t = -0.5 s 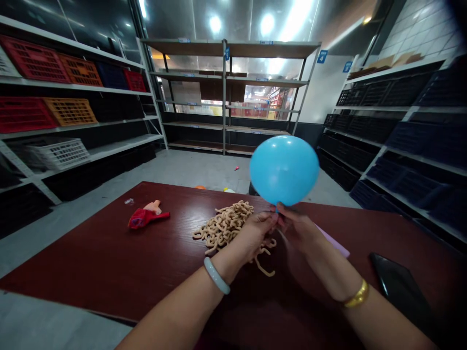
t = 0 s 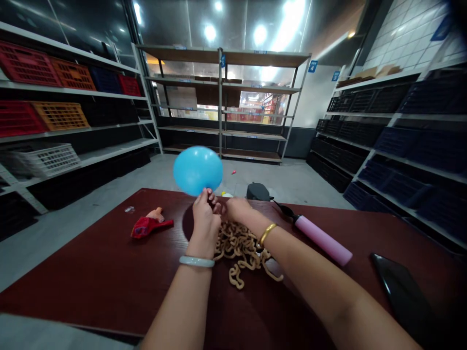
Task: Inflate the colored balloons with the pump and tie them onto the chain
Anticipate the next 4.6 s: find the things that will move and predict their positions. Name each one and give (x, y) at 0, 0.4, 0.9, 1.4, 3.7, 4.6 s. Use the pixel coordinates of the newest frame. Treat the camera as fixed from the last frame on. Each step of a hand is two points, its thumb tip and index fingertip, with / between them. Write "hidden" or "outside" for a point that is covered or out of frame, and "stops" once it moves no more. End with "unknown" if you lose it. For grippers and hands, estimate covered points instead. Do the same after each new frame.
inflated blue balloon: (198, 171) (175, 164) (185, 166) (180, 174) (293, 170) (285, 167)
left hand: (209, 186)/(210, 193) (202, 187)/(205, 193) (201, 187)/(205, 194) (197, 187)/(203, 194) (268, 200)/(264, 203) (271, 208)/(270, 210)
right hand: (221, 216)/(224, 214) (224, 209)/(226, 210) (216, 216)/(220, 212) (216, 194)/(220, 190) (254, 202)/(250, 206) (279, 211)/(274, 211)

